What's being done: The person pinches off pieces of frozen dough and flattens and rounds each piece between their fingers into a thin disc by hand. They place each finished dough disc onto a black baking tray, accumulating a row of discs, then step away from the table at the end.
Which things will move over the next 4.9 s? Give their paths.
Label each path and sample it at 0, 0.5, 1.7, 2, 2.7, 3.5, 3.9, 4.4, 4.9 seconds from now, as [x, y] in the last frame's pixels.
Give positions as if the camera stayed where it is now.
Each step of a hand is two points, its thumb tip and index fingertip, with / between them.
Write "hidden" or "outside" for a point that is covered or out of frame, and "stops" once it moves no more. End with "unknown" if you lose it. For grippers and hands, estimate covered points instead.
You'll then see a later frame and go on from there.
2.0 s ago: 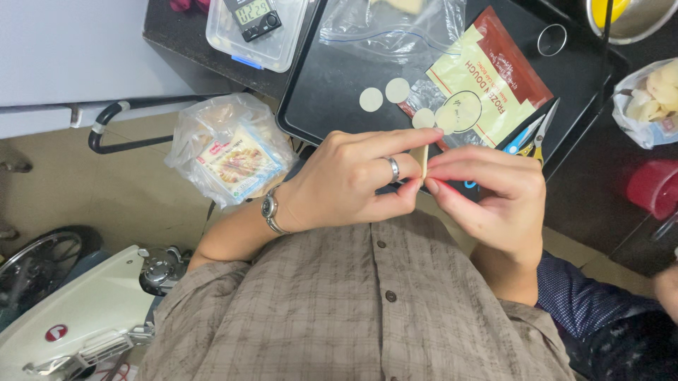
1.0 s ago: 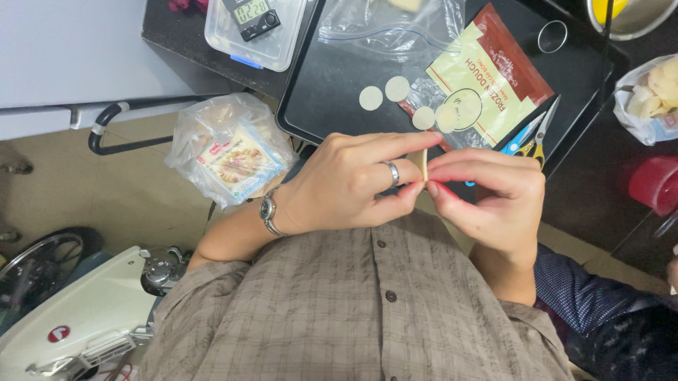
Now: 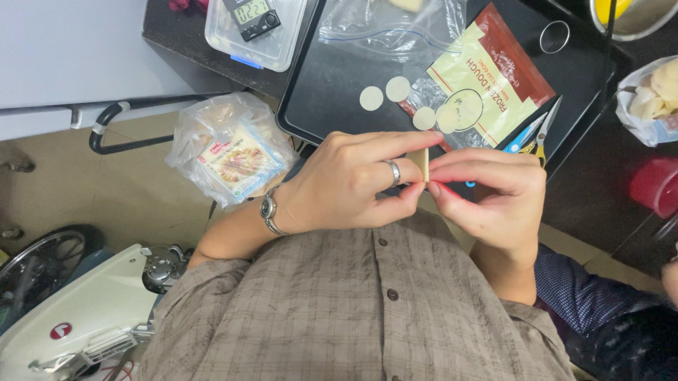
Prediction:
round dough disc: [423, 164] [420, 163] [433, 137] [422, 132] [376, 122] [453, 141] stops
round dough disc: [427, 165] [424, 164] [437, 143] [429, 130] [435, 131] [455, 141] stops
left hand: [417, 185]/[408, 180] [413, 183]/[405, 178] [421, 154]/[419, 145] [417, 139]/[418, 125] [383, 104]/[388, 101] [439, 154]/[447, 142] [444, 165]/[450, 157] stops
right hand: [434, 185]/[433, 171] [430, 185]/[430, 172] [435, 163]/[449, 145] [434, 130]/[437, 128] [441, 117]/[441, 109] [454, 154]/[464, 144] [458, 163]/[464, 155] stops

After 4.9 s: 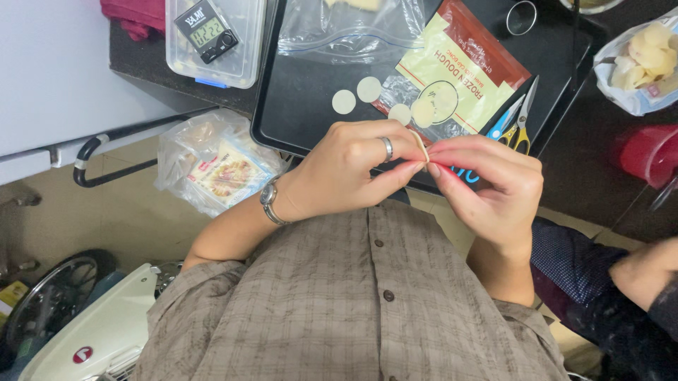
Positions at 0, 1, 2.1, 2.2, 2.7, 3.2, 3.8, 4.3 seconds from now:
round dough disc: [421, 146] [419, 147] [426, 133] [421, 133] [420, 138] [379, 123] [363, 155] [393, 132]
round dough disc: [424, 146] [422, 147] [429, 133] [424, 133] [431, 135] [409, 123] [428, 114] [425, 119]
left hand: [416, 166]/[419, 159] [416, 168]/[417, 159] [415, 158]/[416, 143] [412, 157]/[414, 144] [407, 141]/[411, 132] [389, 112]/[392, 110] [374, 154]/[383, 139] [413, 131]/[420, 105]
right hand: [433, 163]/[436, 152] [435, 164]/[435, 153] [428, 155]/[433, 145] [426, 158]/[433, 149] [439, 132]/[441, 127] [421, 113]/[418, 108] [411, 107]/[422, 82] [405, 114]/[414, 101]

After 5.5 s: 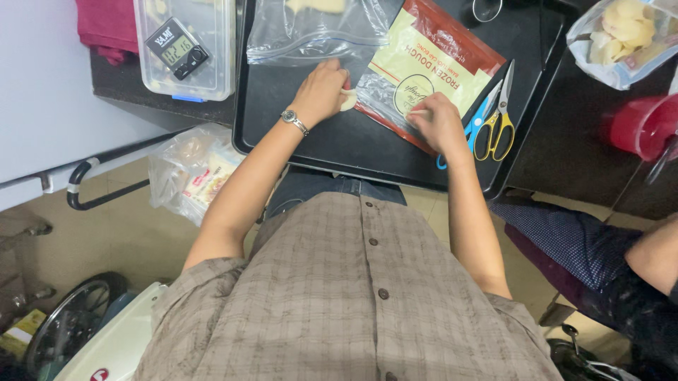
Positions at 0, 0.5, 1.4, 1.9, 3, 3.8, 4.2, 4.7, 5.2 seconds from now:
round dough disc: [347, 99] [321, 107] [349, 134] [394, 132] hidden hidden hidden hidden hidden
red and cream frozen dough bag: [429, 71] [429, 71] [427, 72] [428, 68] [412, 86] hidden hidden hidden hidden
white refrigerator door: [46, 90] [46, 90] [46, 90] [46, 90] [46, 90] [46, 90] [46, 90] outside [143, 148]
left hand: [356, 86]/[360, 77] [337, 103]/[338, 76] [372, 114]/[371, 106] [423, 112]/[421, 93] [317, 138]/[320, 136] [119, 326]/[106, 321] [74, 324]/[74, 316] outside outside
right hand: [394, 103]/[400, 92] [396, 87]/[399, 70] [370, 114]/[379, 95] [397, 98]/[401, 94] [331, 164]/[327, 150] outside/[36, 278] outside outside outside

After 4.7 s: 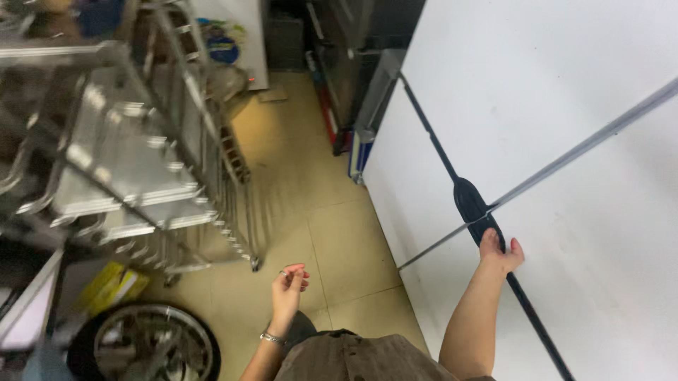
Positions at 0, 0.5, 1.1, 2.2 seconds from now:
white refrigerator door: [604, 265] outside outside [611, 357]
left hand: [305, 254]/[309, 249] [335, 207]/[339, 211] [379, 276]/[391, 279] outside
right hand: [530, 223]/[511, 211] [451, 365]/[435, 324] [383, 341]/[378, 349] outside

